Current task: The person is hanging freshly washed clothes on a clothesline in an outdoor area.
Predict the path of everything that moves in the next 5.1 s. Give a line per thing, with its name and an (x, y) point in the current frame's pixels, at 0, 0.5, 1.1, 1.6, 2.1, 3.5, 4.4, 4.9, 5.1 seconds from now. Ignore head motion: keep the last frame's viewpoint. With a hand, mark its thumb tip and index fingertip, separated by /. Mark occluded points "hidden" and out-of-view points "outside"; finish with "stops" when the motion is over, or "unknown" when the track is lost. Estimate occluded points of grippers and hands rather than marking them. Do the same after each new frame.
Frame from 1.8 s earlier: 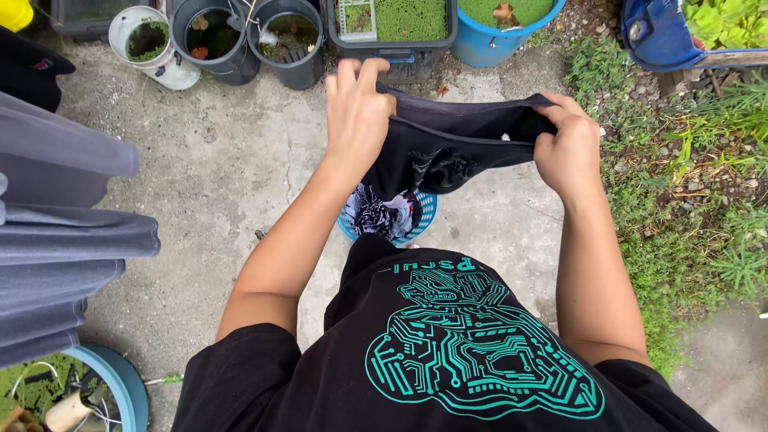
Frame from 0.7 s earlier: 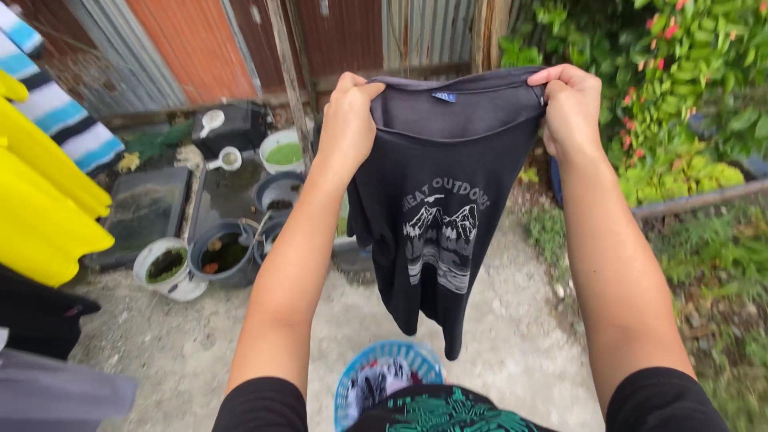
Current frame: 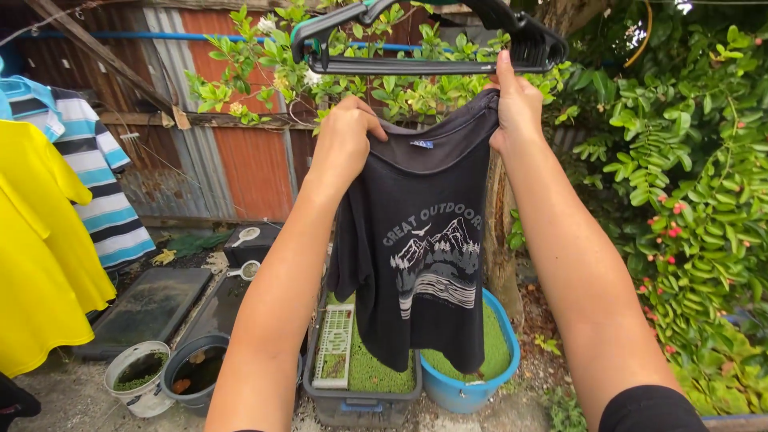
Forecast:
black Great Outdoors T-shirt: (420, 234) (411, 254) (431, 240) (415, 346) outside outside outside outside outside
black plastic hanger: (432, 42) (444, 37) (479, 45) (481, 255) (365, 426) outside outside outside outside
left hand: (363, 127)/(381, 124) (373, 119)/(391, 101) (360, 173)/(387, 149) (336, 314)/(380, 281) outside/(278, 431) outside unknown
right hand: (507, 53)/(491, 74) (518, 52)/(503, 65) (547, 66)/(533, 74) (548, 256)/(542, 268) (436, 414)/(421, 412) outside outside outside outside

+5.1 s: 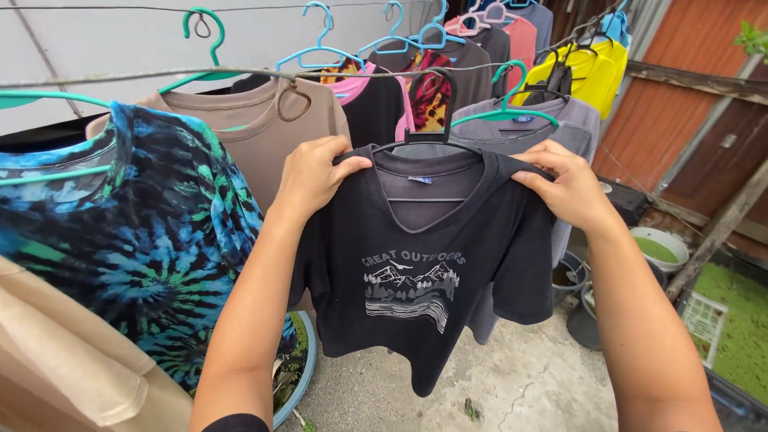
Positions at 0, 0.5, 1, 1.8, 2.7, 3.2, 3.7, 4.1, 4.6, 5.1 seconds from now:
black Great Outdoors T-shirt: (414, 264) (431, 283) (390, 372) stops
black plastic hanger: (426, 144) (444, 157) hidden hidden hidden hidden hidden hidden hidden hidden
left hand: (370, 164)/(344, 160) (392, 222)/(392, 216) outside outside outside outside outside outside outside outside
right hand: (518, 178)/(512, 160) (553, 231)/(564, 199) (724, 413)/(718, 395) outside outside outside outside outside outside outside

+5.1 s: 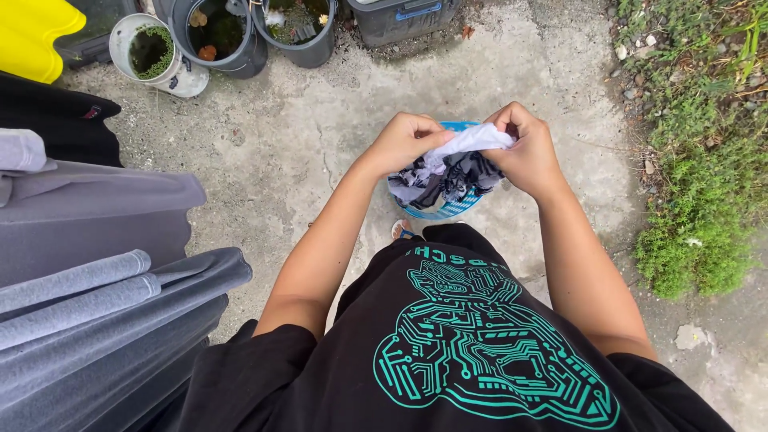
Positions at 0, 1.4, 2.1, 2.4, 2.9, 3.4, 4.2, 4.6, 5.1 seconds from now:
white palm-print shirt: (446, 166) (453, 143) (445, 135) (461, 138) (452, 145) (453, 142) (480, 127) (454, 157) (454, 154)
left hand: (450, 135)/(447, 145) (440, 96)/(442, 113) (440, 96)/(456, 95) (447, 148)/(447, 136) (444, 142)/(446, 144) (453, 133)/(461, 125) (368, 123)/(371, 115) (443, 136)/(452, 119) (429, 114)/(441, 100)
right hand: (476, 144)/(498, 135) (519, 163)/(529, 152) (478, 147)/(484, 116) (491, 99)/(472, 105) (484, 126)/(466, 127) (485, 118)/(481, 92) (657, 50)/(634, 65) (503, 151)/(523, 99) (469, 130)/(480, 120)

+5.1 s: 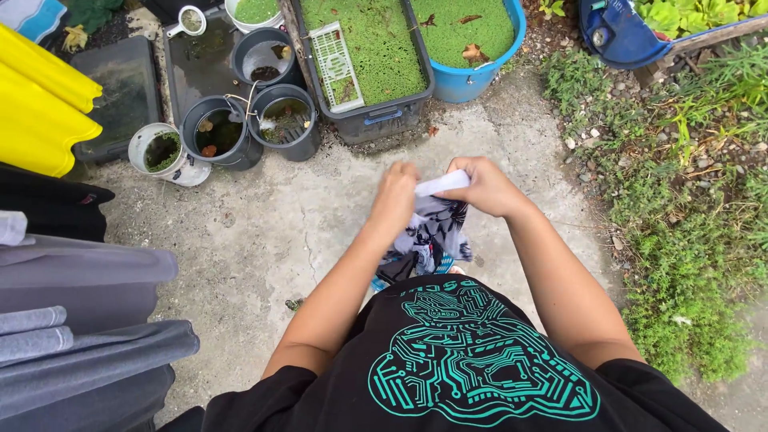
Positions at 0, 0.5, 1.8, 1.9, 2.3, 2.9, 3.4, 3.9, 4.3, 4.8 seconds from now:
white palm-print shirt: (430, 222) (453, 181) (459, 164) (460, 172) (421, 190) (446, 188) (435, 172) (422, 180) (415, 172) (471, 173)
left hand: (405, 189)/(414, 177) (418, 179)/(429, 172) (403, 188)/(403, 166) (410, 199)/(404, 179) (449, 156)/(452, 154) (410, 158)/(420, 145) (407, 156)/(418, 146) (408, 136)/(432, 136) (405, 181)/(417, 137) (382, 198)/(389, 188)
right hand: (439, 201)/(448, 192) (480, 135)/(471, 133) (535, 98)/(550, 102) (543, 94)/(560, 100) (450, 206)/(458, 111) (457, 189)/(472, 178) (462, 198)/(441, 141) (459, 124)/(479, 105) (439, 149)/(437, 142) (541, 77)/(546, 60)

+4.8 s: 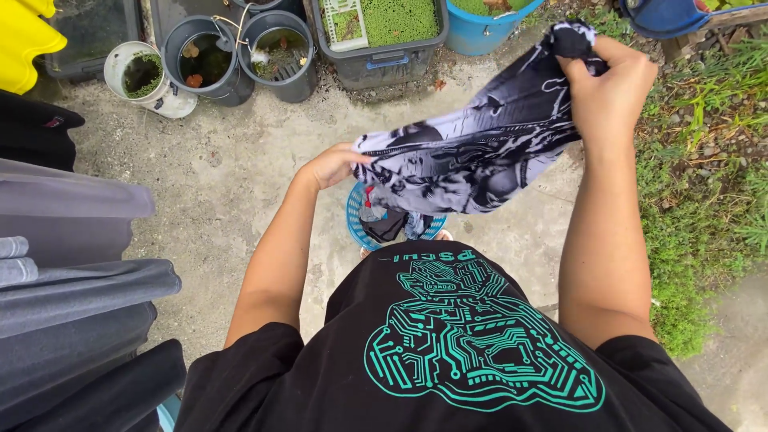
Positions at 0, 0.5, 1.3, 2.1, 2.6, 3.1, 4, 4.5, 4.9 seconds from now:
white palm-print shirt: (474, 150) (405, 165) (437, 153) (428, 164) (439, 131) (441, 99) outside outside outside
left hand: (378, 168)/(386, 158) (422, 126)/(434, 134) (393, 113)/(379, 108) (346, 119)/(350, 96) (341, 122)/(371, 102) (340, 34)/outside outside unknown
right hand: (564, 51)/(571, 33) (464, 160)/(468, 142) (524, 168)/(532, 146) (472, 152)/(468, 149) (549, 97)/(526, 87) (574, 30)/(586, 29) outside unknown

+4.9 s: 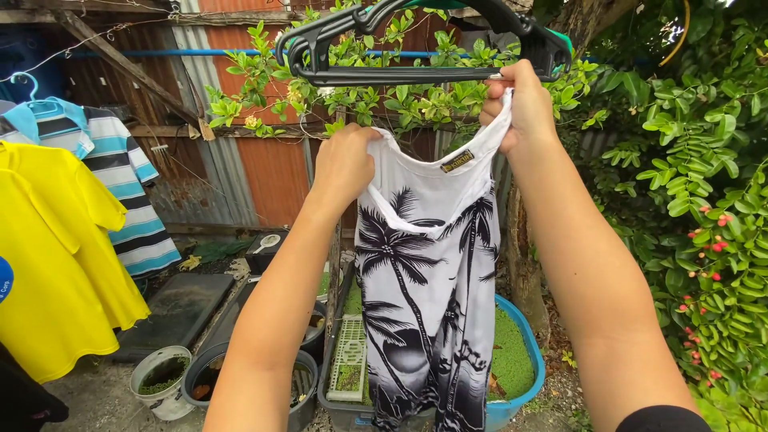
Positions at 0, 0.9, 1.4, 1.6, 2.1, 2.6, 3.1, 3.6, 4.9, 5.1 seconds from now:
white palm-print shirt: (426, 276) (406, 325) outside outside hidden hidden hidden hidden hidden hidden
black plastic hanger: (420, 46) (443, 219) (286, 417) outside outside hidden hidden hidden hidden hidden
left hand: (360, 154)/(377, 136) (308, 310)/(329, 273) outside outside unknown
right hand: (506, 67)/(499, 81) (511, 213)/(499, 221) (373, 335)/(366, 341) outside outside unknown

